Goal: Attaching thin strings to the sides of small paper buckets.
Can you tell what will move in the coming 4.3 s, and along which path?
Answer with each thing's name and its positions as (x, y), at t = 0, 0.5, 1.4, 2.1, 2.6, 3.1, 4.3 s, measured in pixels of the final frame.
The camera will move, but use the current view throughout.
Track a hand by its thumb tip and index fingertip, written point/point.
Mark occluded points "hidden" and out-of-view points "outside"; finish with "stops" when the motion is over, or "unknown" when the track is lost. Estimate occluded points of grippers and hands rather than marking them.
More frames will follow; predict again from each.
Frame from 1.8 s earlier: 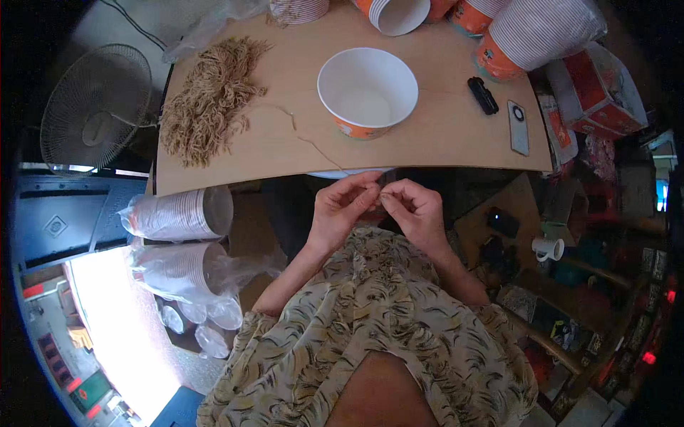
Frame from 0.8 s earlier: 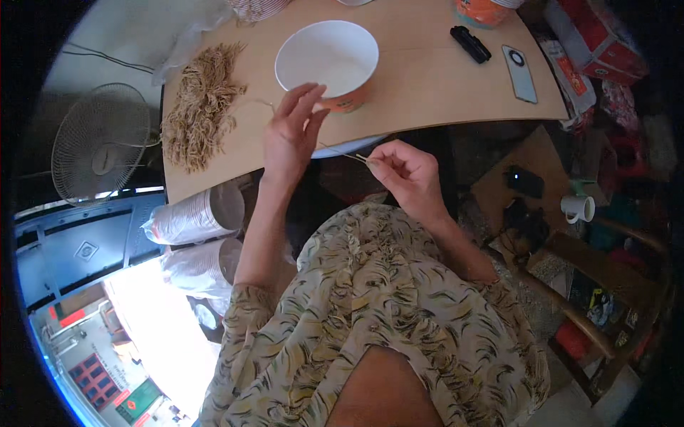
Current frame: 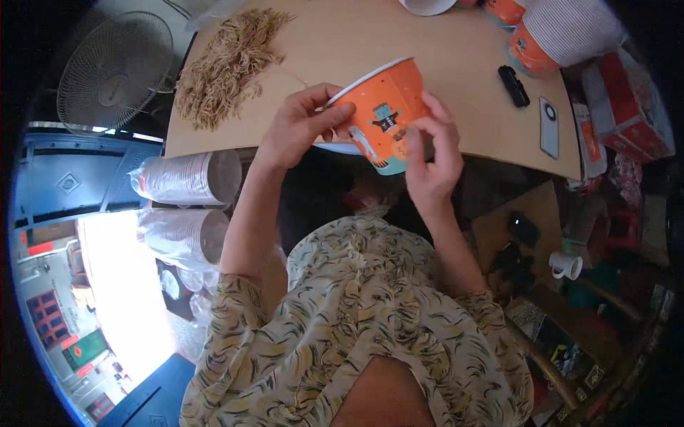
orange Halloween paper bucket: (383, 113) (363, 112) (372, 103) (356, 108) (363, 96) (377, 80) (367, 92)
thin tan string: (400, 135) (361, 144) (355, 143) (335, 163) (355, 159) (348, 167) (350, 141)
left hand: (348, 107)/(351, 104) (322, 110)/(330, 99) (327, 104)/(336, 103) (320, 107)/(326, 98) (309, 103)/(317, 107) (310, 99)/(329, 103) (319, 96)/(326, 97)
right hand: (411, 129)/(416, 123) (365, 144)/(374, 138) (387, 136)/(393, 129) (350, 164)/(350, 159) (370, 165)/(373, 158) (360, 173)/(361, 166) (401, 143)/(404, 135)

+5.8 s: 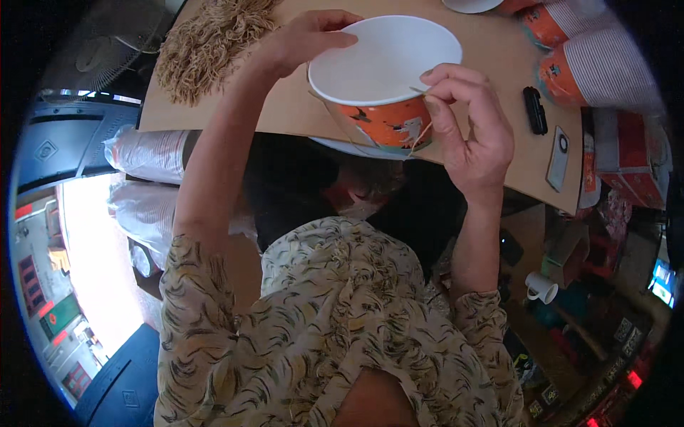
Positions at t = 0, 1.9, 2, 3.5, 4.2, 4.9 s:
orange Halloween paper bucket: (385, 77) (392, 59) (392, 59) (406, 71) (404, 71) (393, 66)
thin tan string: (369, 153) (357, 155) (357, 156) (406, 127) (425, 134) (424, 126)
left hand: (357, 39)/(367, 27) (325, 19)/(330, 11) (325, 27)/(327, 13) (382, 130)/(393, 119) (389, 131)/(411, 123) (389, 139)/(414, 128)
right hand: (428, 98)/(436, 90) (420, 124)/(424, 121) (424, 126)/(429, 123) (402, 132)/(405, 133) (445, 119)/(444, 117) (435, 125)/(443, 133)

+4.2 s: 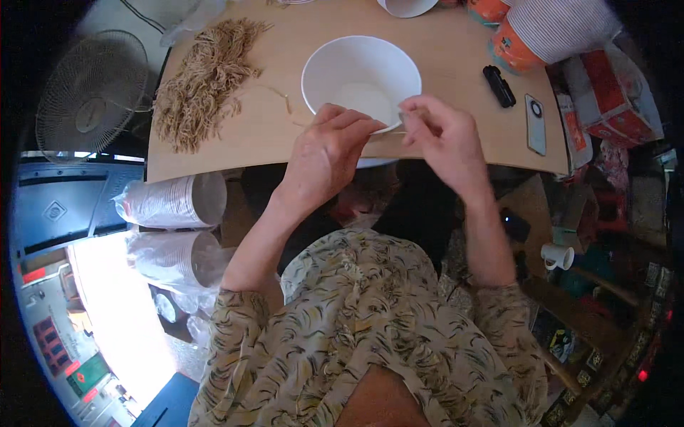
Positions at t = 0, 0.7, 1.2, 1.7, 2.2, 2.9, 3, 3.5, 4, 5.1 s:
orange Halloween paper bucket: (361, 84) (353, 83) (352, 84) (355, 84) (345, 83) (324, 69) (322, 58) stops
thin tan string: (393, 132) (392, 126) (406, 103) (405, 114) (399, 107) (409, 92) (406, 94) (427, 87) (415, 83) (399, 82)
left hand: (363, 137)/(379, 126) (366, 145)/(383, 130) (369, 144)/(386, 128) (378, 150)/(390, 137) (365, 140)/(377, 125) (340, 113)/(345, 101) (345, 100)/(349, 83) (422, 79)/(419, 106) (405, 80)/(401, 101) (378, 92)/(386, 79)
right hand: (406, 115)/(407, 114) (401, 123)/(410, 128) (407, 110)/(412, 116) (413, 122)/(419, 127) (412, 97)/(416, 104) (447, 91)/(445, 96) (442, 92)/(441, 97) (442, 87)/(438, 93) (431, 81)/(426, 85) (416, 76)/(411, 80)

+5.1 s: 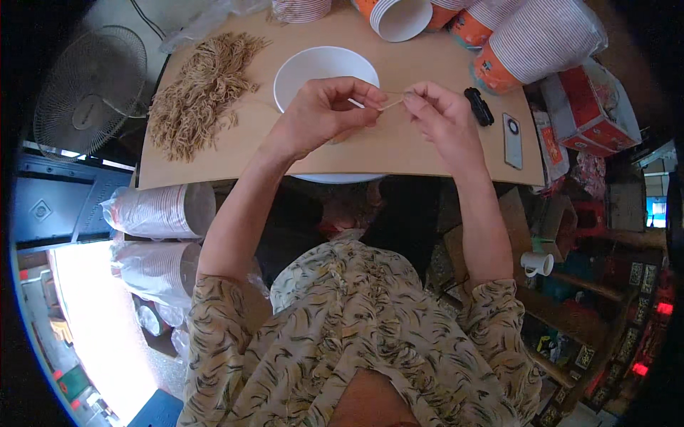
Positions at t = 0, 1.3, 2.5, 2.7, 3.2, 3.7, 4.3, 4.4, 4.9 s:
thin tan string: (391, 104) (387, 113) (378, 102) (376, 106) (375, 112) stops
left hand: (373, 112)/(380, 100) (379, 120)/(380, 109) (365, 110)/(367, 106) (365, 107)/(367, 108) (371, 117)/(369, 114) (367, 114)/(371, 110) stops
right hand: (407, 98)/(402, 102) (392, 99)/(393, 106) (392, 99)/(384, 87) (388, 104)/(384, 92) (378, 111)/(377, 113) (381, 109)/(378, 111) (382, 113)/(381, 115) (381, 114)/(381, 116) (381, 118)/(385, 107)

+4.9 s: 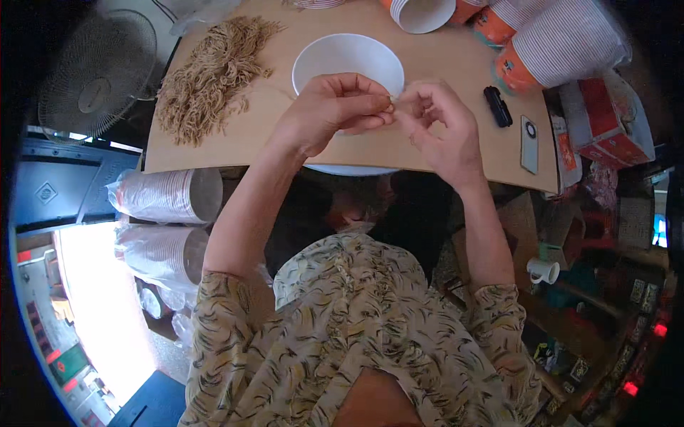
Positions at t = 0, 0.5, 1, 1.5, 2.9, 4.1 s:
thin tan string: (392, 104) (397, 102) (401, 103) (403, 105) (395, 108) (420, 123)
left hand: (383, 101)/(387, 98) (387, 101)/(392, 99) (395, 111)/(395, 103) (390, 103)/(393, 103) (383, 112)/(385, 94) (405, 128)/(407, 118)
right hand: (400, 112)/(404, 99) (399, 112)/(404, 106) (406, 103)/(404, 108) (416, 102)/(405, 103) (403, 104)/(401, 104) (430, 129)/(436, 128)

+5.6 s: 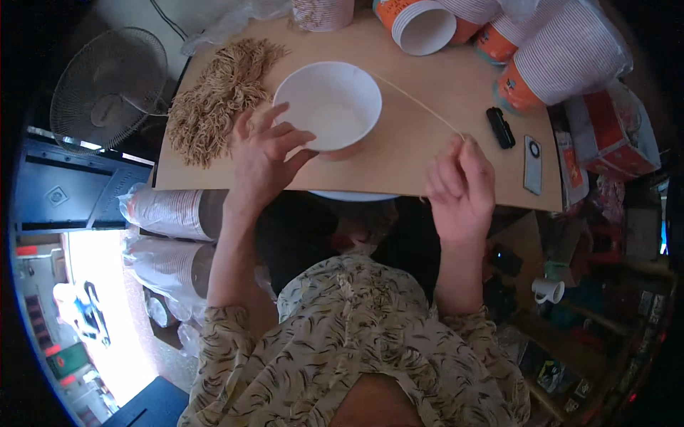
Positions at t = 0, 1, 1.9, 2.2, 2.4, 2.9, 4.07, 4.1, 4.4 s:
orange Halloween paper bucket: (328, 109) (328, 109) (328, 109) (328, 109) (346, 104) (345, 112) (350, 122) (351, 122) (340, 123)
thin tan string: (422, 105) (378, 98) (386, 120) (390, 123) (370, 152) (360, 148) (383, 103) (383, 104) (372, 134)
left hand: (311, 155)/(313, 133) (354, 211)/(353, 204) (342, 207)/(343, 209) (315, 146)/(320, 132) (329, 143)/(329, 133) (341, 148)/(343, 137) (359, 173)/(366, 163) (359, 174)/(367, 163) (360, 168)/(362, 160)
right hand: (471, 141)/(449, 154) (365, 194)/(364, 172) (365, 211)/(367, 207) (379, 184)/(382, 183) (372, 166)/(379, 163) (361, 162)/(370, 161) (378, 160)/(383, 156) (379, 160)/(383, 158) (383, 152)/(388, 155)

